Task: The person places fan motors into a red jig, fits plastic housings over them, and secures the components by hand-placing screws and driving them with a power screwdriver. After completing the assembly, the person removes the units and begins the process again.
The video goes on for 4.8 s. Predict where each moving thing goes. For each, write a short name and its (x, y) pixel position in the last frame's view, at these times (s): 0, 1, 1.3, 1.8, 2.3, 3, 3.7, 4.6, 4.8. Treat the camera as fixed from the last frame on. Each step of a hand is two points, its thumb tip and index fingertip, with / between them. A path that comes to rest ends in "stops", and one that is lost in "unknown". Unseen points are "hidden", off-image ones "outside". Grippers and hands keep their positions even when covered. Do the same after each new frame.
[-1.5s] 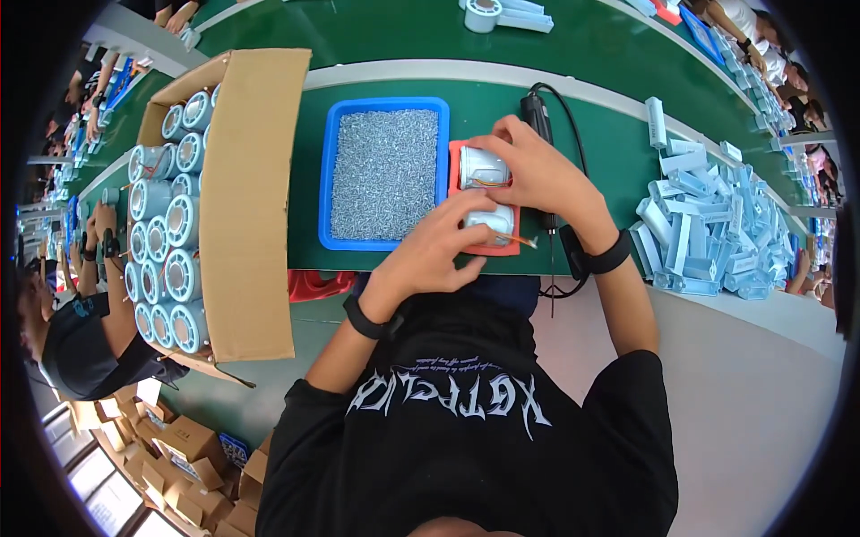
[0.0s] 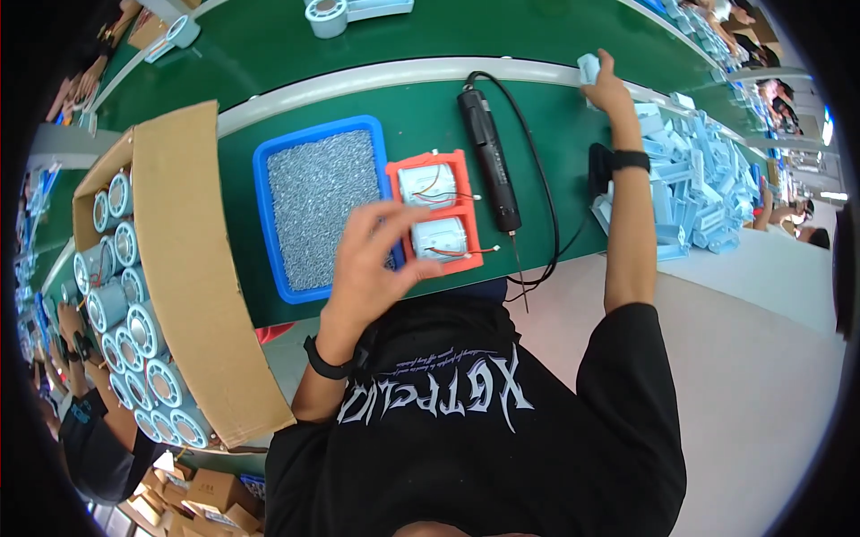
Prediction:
long light blue plastic housing: (589, 70) (510, 176) (485, 174) (471, 191) (450, 188) (434, 190) (411, 189) (444, 192) (444, 192)
left hand: (431, 259)/(423, 218) (444, 197)/(442, 186) (439, 203)/(442, 192) (427, 204)/(427, 172) (420, 212)/(416, 170) (415, 209)/(416, 167) (418, 210)/(414, 171) (443, 256)/(443, 236) (448, 256)/(450, 242)
right hand: (584, 81)/(600, 55) (517, 197)/(510, 137) (491, 204)/(495, 145) (464, 216)/(463, 166) (455, 206)/(436, 175) (454, 201)/(439, 174) (442, 190)/(430, 166) (628, 220)/(648, 199) (631, 215)/(655, 191)

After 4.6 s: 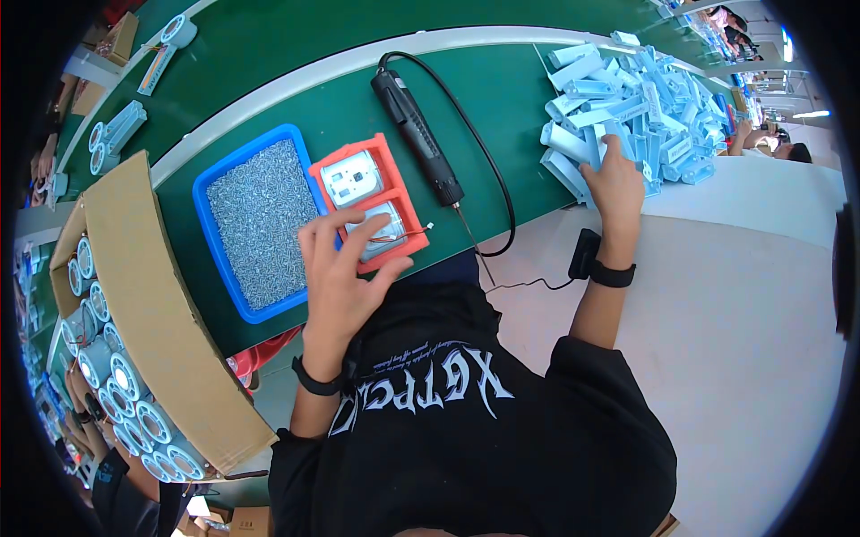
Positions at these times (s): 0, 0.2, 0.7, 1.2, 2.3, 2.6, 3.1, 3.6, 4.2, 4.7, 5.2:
long light blue plastic housing: (595, 145) (598, 141) (459, 210) (421, 243) (387, 238) (387, 235) (401, 236) stops
black power screwdriver: (418, 137) (418, 137) (418, 137) (418, 137) (418, 137) (418, 137) (428, 120) (663, 128) (721, 166) (665, 170) (650, 189)
left hand: (387, 245)/(380, 224) (393, 244)/(391, 229) (372, 238)/(382, 224) (383, 245)/(385, 231) (384, 257)/(360, 216) (386, 254)/(358, 215) (335, 267)/(318, 247) (322, 261)/(323, 255) (341, 257)/(341, 246) (382, 241)/(374, 234) (387, 249)/(389, 240)
right hand: (589, 170)/(607, 144) (592, 165)/(613, 134) (446, 258)/(437, 186) (404, 280)/(394, 216) (409, 236)/(383, 219) (402, 236)/(377, 216) (435, 141)/(440, 105) (723, 102)/(692, 40) unknown

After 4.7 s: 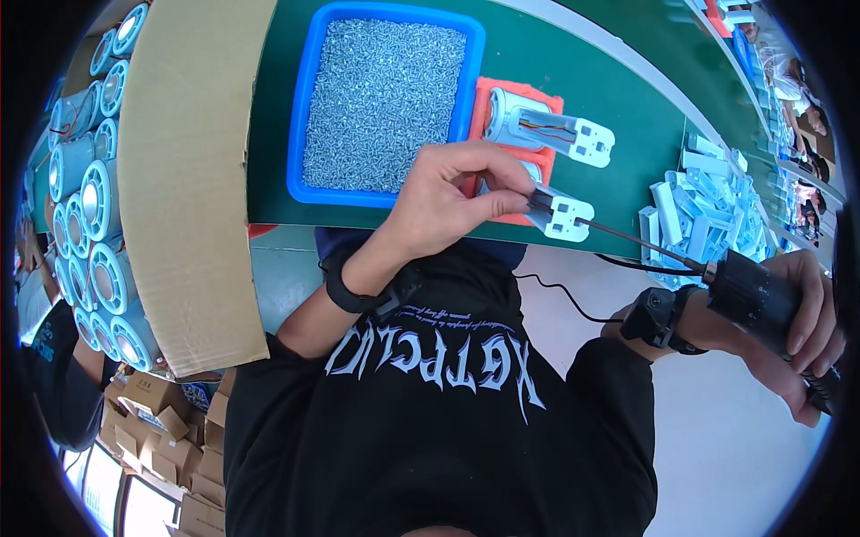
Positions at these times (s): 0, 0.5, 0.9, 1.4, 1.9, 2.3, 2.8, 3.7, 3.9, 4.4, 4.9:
black power screwdriver: (777, 317) (768, 324) (739, 330) (715, 335) (714, 312) (727, 318) (769, 317) (721, 319) (716, 325) (715, 309) (733, 298)
left hand: (522, 200)/(523, 190) (520, 210)/(534, 205) (452, 160)/(462, 146) (434, 163)/(433, 160) (505, 190)/(510, 183) (499, 189)/(503, 179) (502, 201)/(512, 194) (420, 172)/(419, 162) (425, 158)/(421, 157) (492, 174)/(502, 166) (495, 172)/(504, 164)

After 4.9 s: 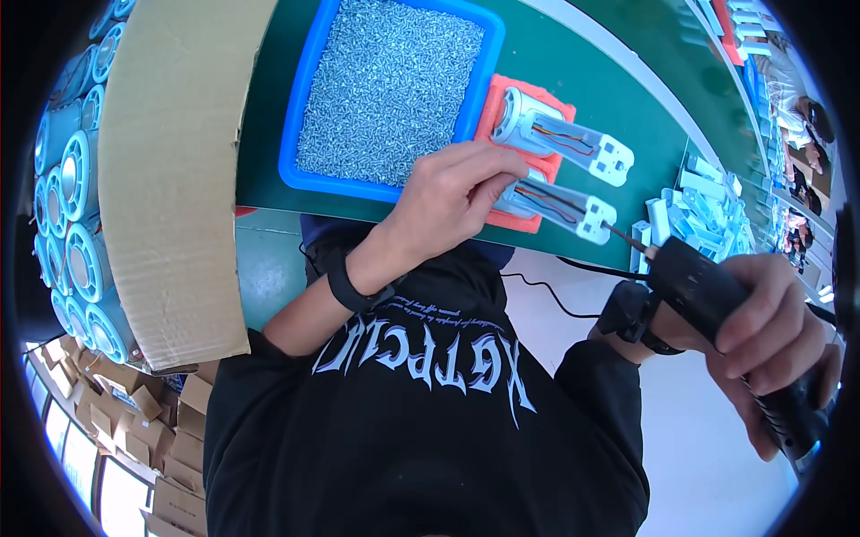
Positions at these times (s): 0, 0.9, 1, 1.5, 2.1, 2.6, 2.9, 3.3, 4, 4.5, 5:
light blue cylindrical fan motor: (519, 192) (519, 192) (519, 192) (519, 192) (519, 192) (532, 211) (535, 215) (525, 212) stops
black power screwdriver: (736, 333) (742, 347) (726, 349) (727, 364) (703, 368) (712, 377) (711, 372) (763, 410) (768, 331) (761, 333) (753, 308)
red two-slot jig: (519, 154) (519, 154) (519, 154) (519, 154) (519, 154) (530, 178) stops
left hand: (507, 173)/(519, 167) (491, 175)/(503, 166) (432, 155)/(440, 149) (440, 154)/(442, 146) (504, 191)/(514, 179) (517, 210)/(530, 207) (517, 211)/(532, 210) (527, 195)/(538, 191) (563, 179)/(578, 175) (502, 144)/(515, 128) (439, 136)/(438, 130)
right hand: (757, 450)/(773, 396) (756, 471)/(774, 420) (732, 477)/(750, 418) (731, 457)/(747, 425) (704, 465)/(741, 459) (740, 440)/(778, 456) (743, 446)/(750, 455) unknown

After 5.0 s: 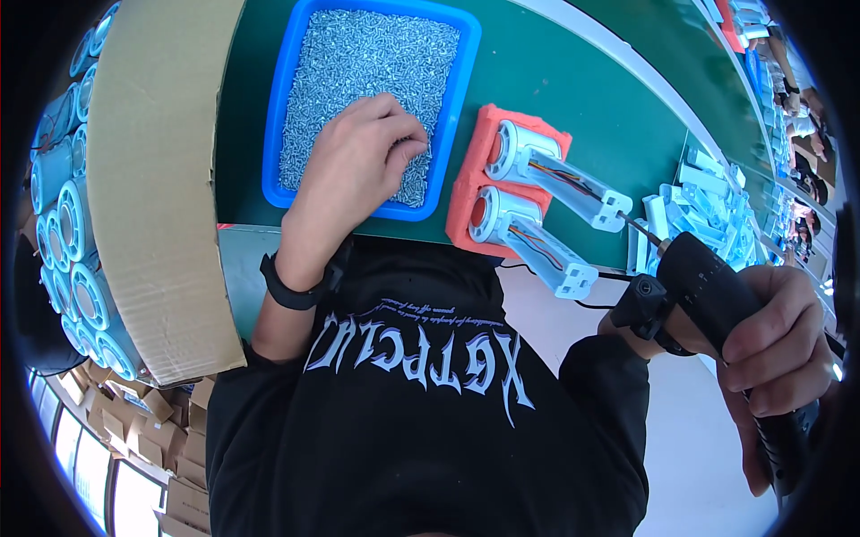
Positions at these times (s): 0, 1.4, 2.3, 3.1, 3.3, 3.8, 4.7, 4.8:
black power screwdriver: (742, 333) (747, 331) (762, 327) (744, 342) (737, 336) (738, 326) (741, 302) (744, 301)
left hand: (415, 147)/(414, 141) (521, 161)/(531, 152) unknown
right hand: (716, 392)/(758, 403) (755, 446)/(764, 411) unknown

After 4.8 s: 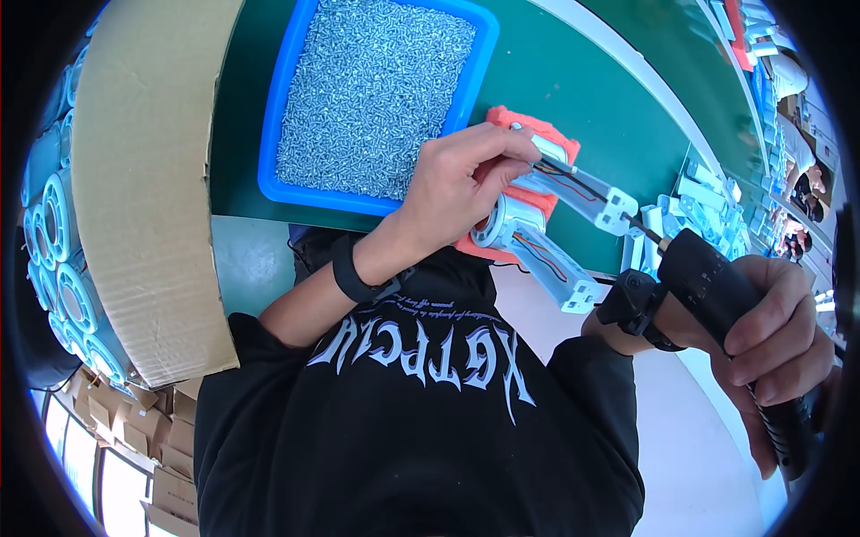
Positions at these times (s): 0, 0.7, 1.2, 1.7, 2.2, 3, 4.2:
black power screwdriver: (739, 325) (758, 333) (752, 336) (733, 347) (720, 359) (772, 343) (571, 155)
left hand: (524, 162)/(531, 151) (525, 169)/(540, 162) (524, 185)/(546, 170) (526, 192)/(551, 156) (518, 189)/(550, 157) (520, 197)/(545, 153) unknown
right hand: (728, 469)/(759, 410) (752, 471)/(777, 416) (751, 465)/(770, 413) (735, 463)/(756, 419) (712, 429)/(738, 425) unknown

